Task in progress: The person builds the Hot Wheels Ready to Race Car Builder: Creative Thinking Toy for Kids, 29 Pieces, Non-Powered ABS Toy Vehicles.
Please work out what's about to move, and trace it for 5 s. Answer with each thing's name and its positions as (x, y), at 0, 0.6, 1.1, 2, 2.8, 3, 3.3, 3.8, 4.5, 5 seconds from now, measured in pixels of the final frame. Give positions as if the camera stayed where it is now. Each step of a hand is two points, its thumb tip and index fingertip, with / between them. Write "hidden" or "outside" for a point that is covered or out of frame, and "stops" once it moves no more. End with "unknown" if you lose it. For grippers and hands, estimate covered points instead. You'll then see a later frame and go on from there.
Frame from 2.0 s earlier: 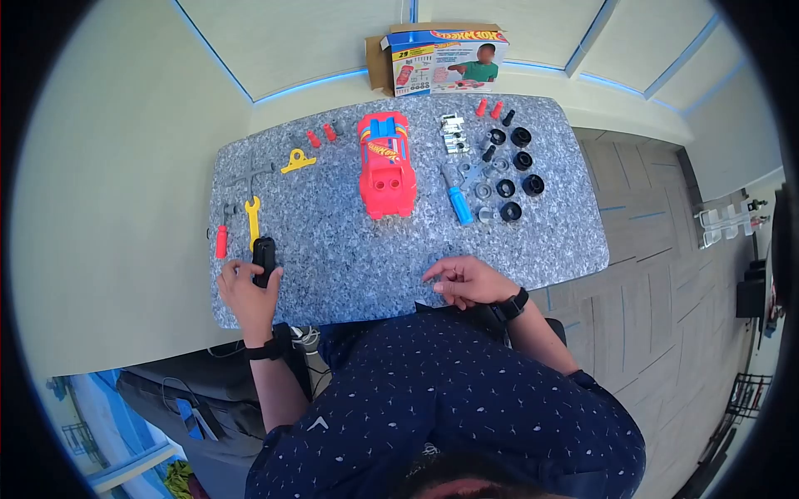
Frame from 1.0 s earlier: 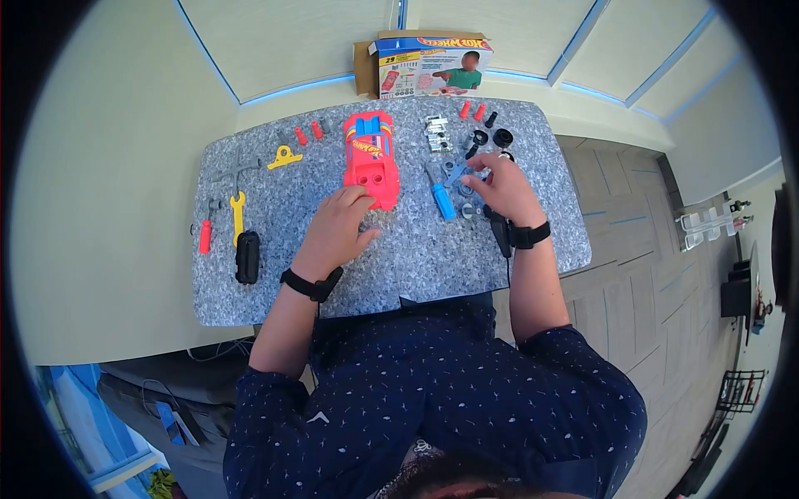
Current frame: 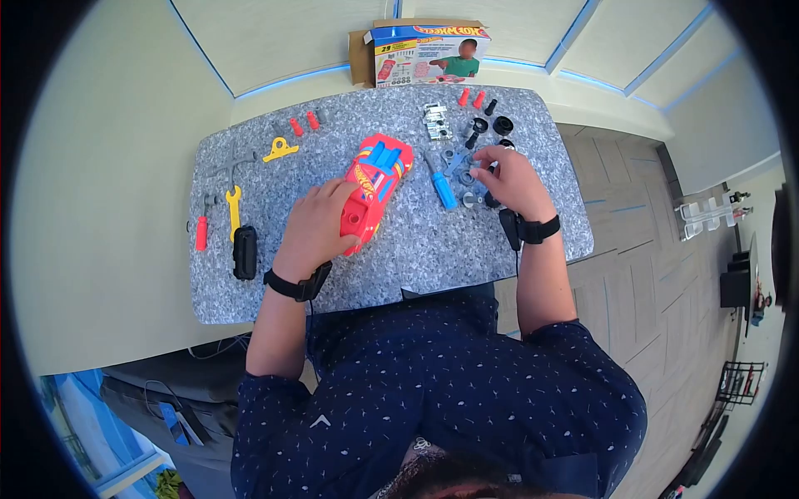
red toy car body: (372, 191) (374, 207) (367, 234) (363, 221) (366, 231) (369, 229) stops
chrome engine block with two holes: (437, 130) (435, 129) (385, 187) (363, 240) (334, 240) (335, 240) (337, 240) stops
red plastic screw: (464, 97) (464, 97) (464, 97) (464, 97) (464, 97) (464, 97) (464, 97) (464, 97) (432, 87) (331, 215)
left hand: (350, 241)/(355, 187) (343, 252)/(351, 208) (326, 260)/(350, 220) (365, 258)/(365, 206) (343, 267)/(336, 211) (347, 265)/(336, 214) (350, 262)/(340, 215) (356, 264)/(342, 209) (318, 242)/(303, 203) (327, 223)/(321, 199)
right hand: (472, 176)/(477, 163) (450, 134)/(450, 135) (407, 200)/(407, 193) (402, 240)/(396, 233) (427, 255)/(426, 233) (429, 251)/(426, 231) (456, 217)/(462, 201) (488, 110)/(488, 93) (452, 93)/(454, 85) (412, 200)/(408, 186)

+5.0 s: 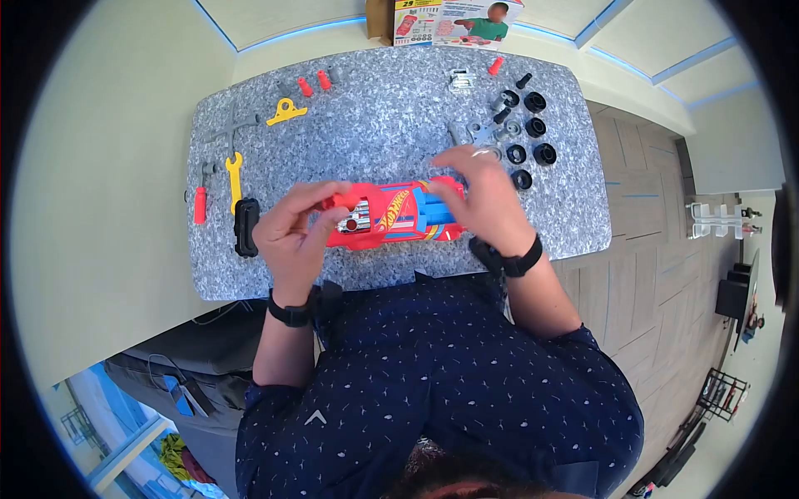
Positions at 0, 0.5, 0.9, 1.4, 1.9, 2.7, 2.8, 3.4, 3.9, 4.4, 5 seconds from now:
red toy car body: (395, 215) (395, 215) (395, 215) (369, 228) (370, 228) (375, 232) (375, 232) (379, 229) (381, 229) (386, 237) (387, 220)
blue-handled screwdriver: (466, 161) (464, 157) (428, 169) (341, 190) (332, 187) (332, 184) (322, 187) (326, 191) (327, 197) (334, 185) (346, 175)
left hand: (341, 211)/(335, 185) (355, 214)/(355, 194) (352, 203)/(345, 169) (343, 203)/(340, 187) (344, 204)/(341, 182) (345, 207)/(345, 173) (343, 206)/(344, 172) (359, 238)/(351, 198) (361, 238)/(351, 200) (374, 244)/(360, 200) (382, 238)/(365, 193)
right hand: (438, 184)/(435, 169) (470, 178)/(461, 170) (423, 184)/(420, 168) (333, 210)/(336, 177) (333, 210)/(318, 171) (326, 210)/(315, 172) (329, 208)/(313, 167) (334, 202)/(313, 179) (330, 205)/(292, 181) (326, 202)/(310, 176) (339, 178)/(321, 151)

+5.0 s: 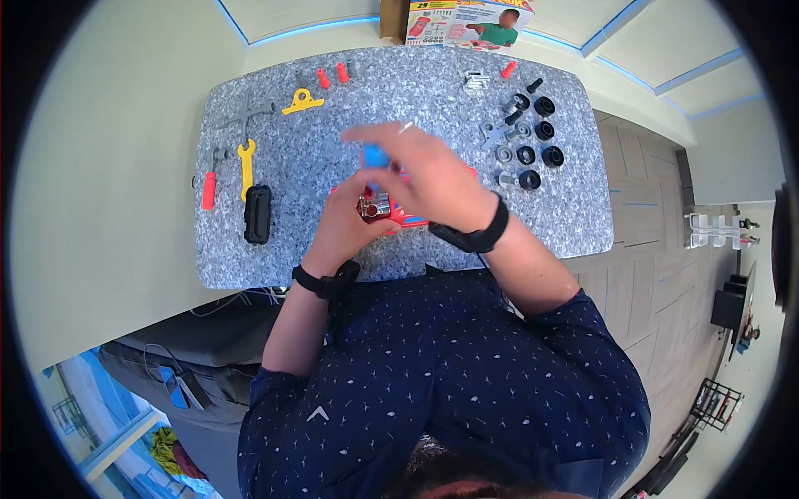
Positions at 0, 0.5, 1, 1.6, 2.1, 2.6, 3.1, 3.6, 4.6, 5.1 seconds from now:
red plastic screw: (508, 70) (507, 73) (404, 100) (370, 200) hidden hidden hidden hidden hidden hidden
blue-handled screwdriver: (376, 158) (422, 116) (463, 81) (428, 162) (365, 192) (364, 192) (359, 203) (367, 202) (369, 200) (366, 206)
left hand: (397, 228)/(382, 184) (399, 228)/(393, 175) (394, 207)/(372, 151) (366, 213)/(373, 193) (373, 220)/(363, 196) (372, 207)/(369, 203) (370, 211)/(373, 214) (372, 215)/(375, 214) (389, 216)/(376, 178) (391, 222)/(380, 182)
right hand: (367, 162)/(352, 133) (516, 60)/(517, 54) (428, 99)/(428, 88) (454, 135)/(400, 132) (379, 183)/(339, 185) (368, 199)/(339, 185) (357, 208)/(322, 188) (362, 222)/(337, 195) (366, 215)/(334, 188) (365, 216)/(339, 196)

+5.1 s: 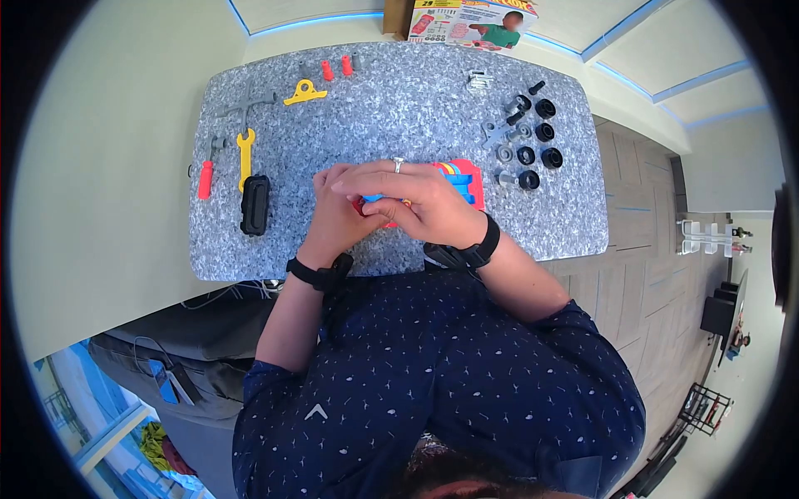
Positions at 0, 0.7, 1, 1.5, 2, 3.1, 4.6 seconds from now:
chrome exhaust piece: (479, 80) (479, 80) (479, 80) (479, 80) (470, 76) (453, 186) (453, 188)
blue-handled screwdriver: (372, 198) (565, 170) (564, 165) (555, 118) hidden hidden (544, 184)
left hand: (392, 216)/(383, 176) (385, 220)/(378, 165) (274, 175)/(254, 138) (364, 197)/(358, 150) (409, 222)/(417, 178) (410, 222)/(420, 178) (365, 233)/(384, 164)
right hand: (370, 208)/(345, 187) (547, 159)/(552, 155) (542, 153)/(547, 147) (537, 115)/(541, 100) (475, 87)/(479, 76) (449, 205)/(441, 171) (525, 190)/(537, 169)

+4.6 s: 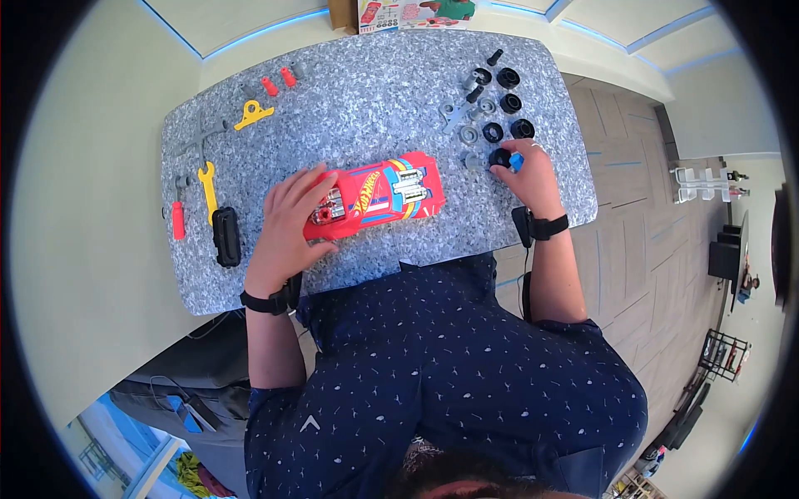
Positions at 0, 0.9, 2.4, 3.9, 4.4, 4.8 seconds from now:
red toy car body: (370, 196) (357, 201) (343, 199) (326, 200) (331, 199) (334, 200)
chrome engine block with two holes: (327, 208) (309, 209) (292, 190) stops
chrome exhaust piece: (412, 186) (390, 165) hidden hidden hidden hidden
blue-handled screwdriver: (516, 161) (452, 199) (496, 134) (425, 202) (438, 204) (438, 204)
black toy tire: (499, 158) (426, 186) (408, 201) stops
gray wheel rim: (468, 135) (468, 135) (470, 135) (404, 207) (407, 204) (410, 204)
left hand: (332, 248)/(334, 176) (322, 246)/(317, 180) (410, 219)/(401, 177) (409, 222)/(399, 181) (400, 219)/(401, 179) (402, 215)/(400, 179)
right hand: (496, 170)/(506, 145) (426, 209)/(423, 169) (482, 143)/(480, 123) (407, 202)/(402, 191) (412, 226)/(412, 194) (396, 222)/(415, 194)

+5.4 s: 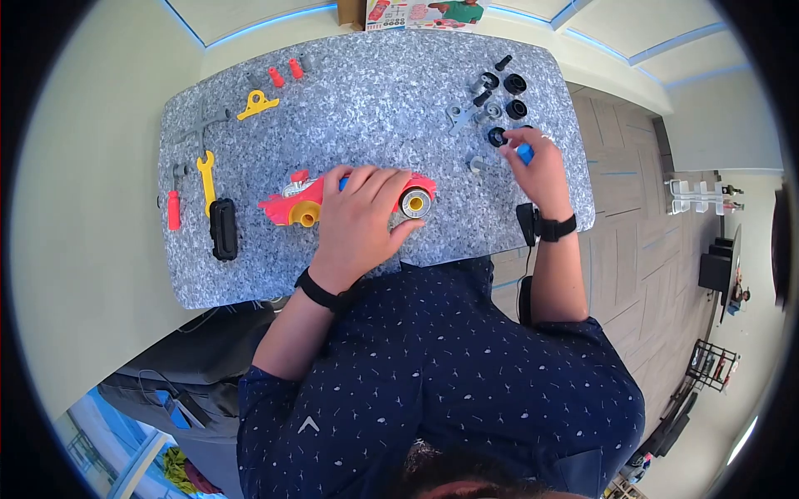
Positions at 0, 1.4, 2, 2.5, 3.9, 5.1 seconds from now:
blue-handled screwdriver: (524, 153) (496, 156) (501, 139) (450, 168) (436, 214) (445, 206)
gray plastic screw: (477, 165) (476, 164) (444, 137) (419, 172) hidden (407, 207)
left hand: (417, 222)/(407, 175) (416, 221)/(408, 174) (429, 227)/(406, 174) (431, 226)/(415, 157) (425, 222)/(407, 167) (427, 221)/(409, 169)
right hand: (503, 151)/(507, 137) (473, 160)/(488, 150) (463, 138)/(468, 133) (416, 181)/(424, 172) (433, 251)/(422, 227) (436, 241)/(418, 213)

